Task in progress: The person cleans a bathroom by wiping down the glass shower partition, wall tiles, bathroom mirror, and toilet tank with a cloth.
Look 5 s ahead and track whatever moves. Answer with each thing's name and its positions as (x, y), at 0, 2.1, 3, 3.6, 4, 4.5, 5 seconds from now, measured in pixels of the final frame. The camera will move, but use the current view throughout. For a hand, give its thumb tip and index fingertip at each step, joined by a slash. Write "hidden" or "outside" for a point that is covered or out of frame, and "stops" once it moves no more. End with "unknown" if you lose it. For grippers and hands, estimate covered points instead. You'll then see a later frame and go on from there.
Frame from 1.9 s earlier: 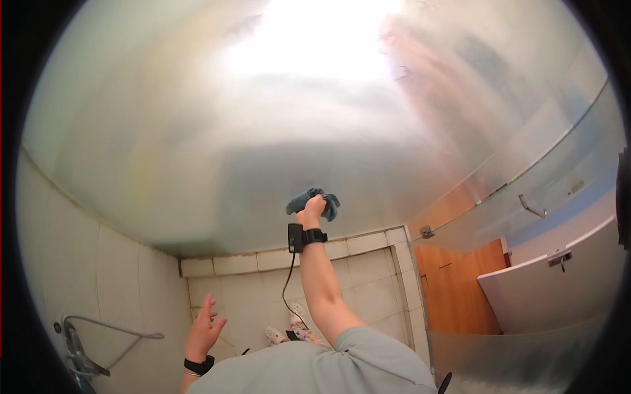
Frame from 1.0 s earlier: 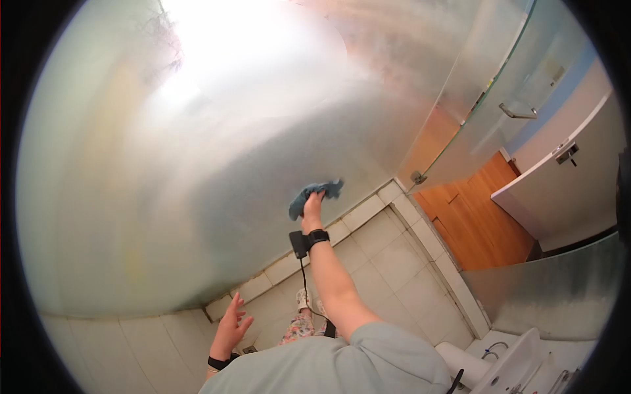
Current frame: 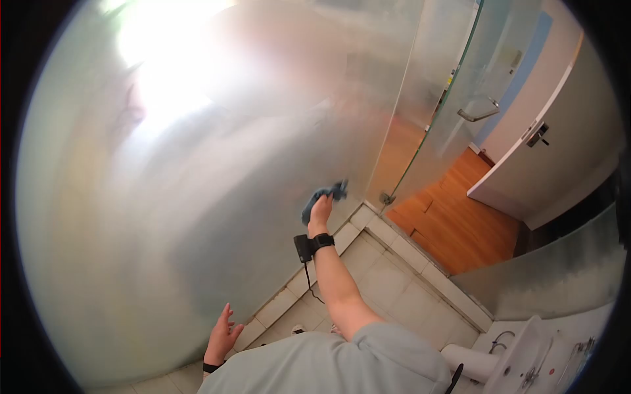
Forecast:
blue cleaning cloth: (323, 197) hidden (404, 90) hidden outside (420, 81) (382, 168)

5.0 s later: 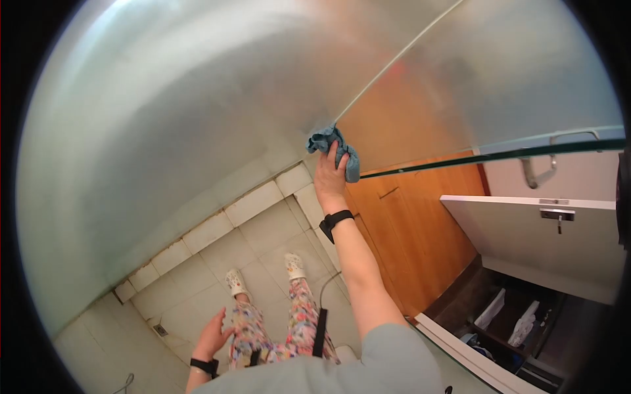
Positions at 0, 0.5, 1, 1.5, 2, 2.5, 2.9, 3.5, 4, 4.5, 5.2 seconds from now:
blue cleaning cloth: (333, 150) (316, 160) (313, 163) (306, 169) (307, 188) (306, 125) (310, 154) (277, 171) (232, 175) (259, 186) (119, 236)
left hand: (233, 330)/(221, 308) (247, 330)/(238, 308) (252, 340)/(249, 322) (249, 331)/(250, 317) (249, 333)/(250, 320) (243, 340)/(246, 328) (241, 334)/(245, 324) (239, 337)/(243, 327) (240, 342)/(244, 331) (239, 336)/(242, 326) (226, 346)/(227, 333)
right hand: (322, 165)/(327, 150) (310, 171)/(313, 162) (309, 173)/(312, 165) (308, 179)/(307, 171) (302, 194)/(303, 187) (272, 143)/(301, 114) (292, 159)/(306, 151) (269, 173)/(281, 164) (224, 190)/(236, 175) (257, 185)/(264, 181) (134, 247)/(132, 234)

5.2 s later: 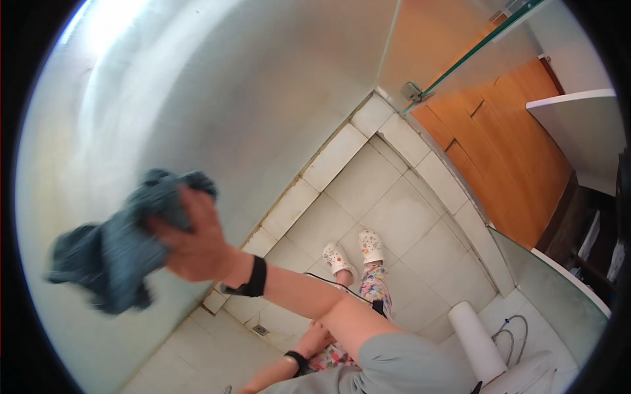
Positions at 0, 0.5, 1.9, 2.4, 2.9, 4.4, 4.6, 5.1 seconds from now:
blue cleaning cloth: (128, 241) (308, 164) (281, 200) (118, 331) (265, 220) hidden (129, 316) (148, 330)
left hand: (335, 340)/(334, 323) (284, 344)/(271, 316) (245, 346)/(244, 323) (242, 349)/(245, 334) (242, 349)/(244, 331) (273, 356)/(265, 338) (281, 359)/(275, 343) (299, 369)/(296, 357)
right hand: (158, 252)/(146, 233) (300, 166)/(310, 153) (271, 206)/(278, 196) (127, 340)/(117, 338) (255, 225)/(262, 216) (92, 352)/(73, 347) (142, 323)/(132, 322) (155, 334)/(151, 333)

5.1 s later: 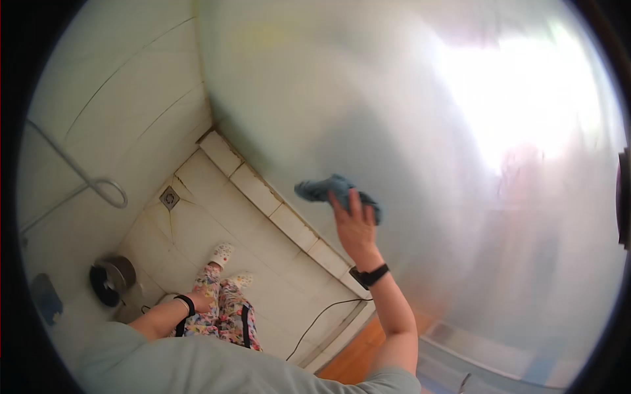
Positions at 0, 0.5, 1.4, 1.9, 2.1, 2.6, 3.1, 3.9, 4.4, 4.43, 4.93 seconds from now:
blue cleaning cloth: (340, 195) (324, 94) outside (202, 95) (207, 117) (208, 131) (264, 190) (205, 117) (330, 234) (328, 234) (200, 95)
left hand: (212, 312)/(214, 299) (215, 311)/(218, 300) (221, 309)/(218, 299) (233, 308)/(229, 299) (237, 306)/(233, 299) (233, 302)/(230, 296) (237, 307)/(233, 299) (237, 306)/(235, 298) (235, 308)/(234, 301) (234, 307)/(234, 301) (241, 308)/(239, 302)
right hand: (341, 212)/(336, 197) (318, 138)/(313, 113) outside (203, 109)/(201, 98) (213, 132)/(213, 124) (213, 140)/(214, 135) (271, 200)/(272, 194) (214, 132)/(215, 127) (333, 242)/(332, 236) (331, 240)/(330, 234) (207, 111)/(209, 104)

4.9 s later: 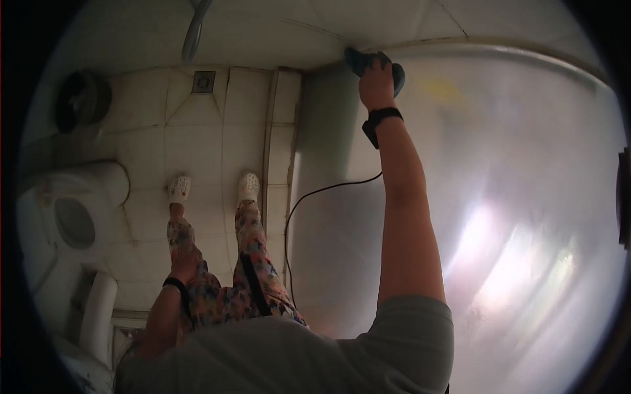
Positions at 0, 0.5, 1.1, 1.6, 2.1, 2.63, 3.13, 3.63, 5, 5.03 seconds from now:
blue cleaning cloth: (375, 67) (346, 287) (528, 158) (369, 277) hidden hidden hidden hidden hidden hidden
left hand: (197, 260)/(198, 251) (193, 272)/(195, 264) (190, 280)/(194, 274) (164, 268)/(161, 257) (202, 219)/(203, 215) (197, 196)/(193, 182) (187, 204)/(178, 191) (158, 217)/(152, 204) (178, 231)/(173, 221) (176, 229)/(170, 218)
right hand: (365, 85)/(369, 80) (341, 293)/(342, 287) (505, 168)/(510, 156) (368, 286)/(368, 275) (571, 350)/(578, 345) unknown

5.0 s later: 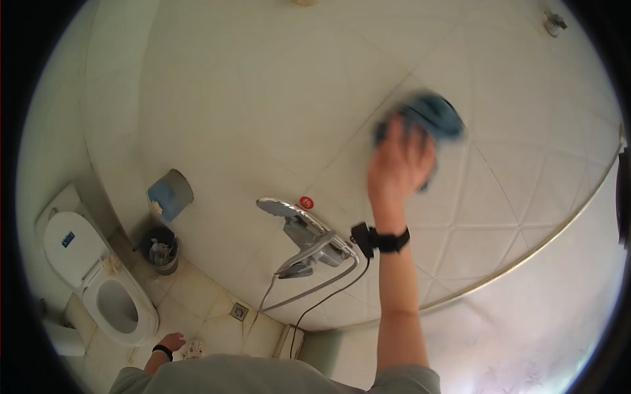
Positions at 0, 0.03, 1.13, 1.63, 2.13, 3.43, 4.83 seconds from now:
blue cleaning cloth: (421, 125) (391, 107) (365, 289) (481, 229) (413, 306) (573, 202) outside
left hand: (184, 342)/(182, 337) (184, 340)/(182, 334) (186, 352)/(187, 348) (189, 345)/(190, 340) (192, 345)/(188, 342) (221, 278)/(219, 256) (268, 170)/(271, 129)
right hand: (391, 147)/(397, 121) (367, 136)/(365, 108) (366, 298)/(359, 290) (493, 244)/(499, 231) (399, 301)/(410, 304) (571, 194)/(579, 192) outside

